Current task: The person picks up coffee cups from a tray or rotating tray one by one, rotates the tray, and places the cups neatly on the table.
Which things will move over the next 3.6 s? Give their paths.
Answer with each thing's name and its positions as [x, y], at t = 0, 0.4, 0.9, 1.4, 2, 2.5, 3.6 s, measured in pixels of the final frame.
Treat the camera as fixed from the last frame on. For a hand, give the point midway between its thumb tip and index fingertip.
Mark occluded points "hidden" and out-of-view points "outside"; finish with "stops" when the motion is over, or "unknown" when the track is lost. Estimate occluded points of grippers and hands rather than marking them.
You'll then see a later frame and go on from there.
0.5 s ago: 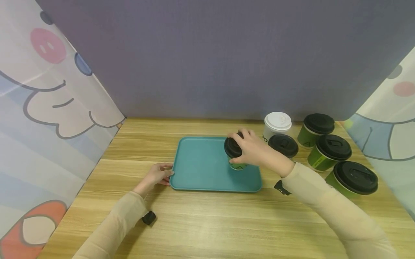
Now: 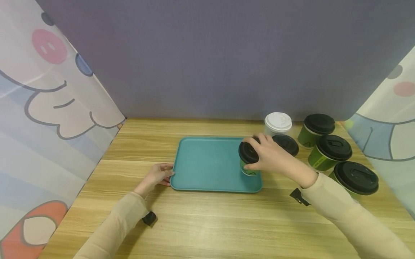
small green coffee cup with black lid: [250, 158] [262, 161] [274, 169] [285, 175] [288, 178] stops
right hand: [245, 155] [259, 159] [273, 166] [285, 174] [289, 177] stops

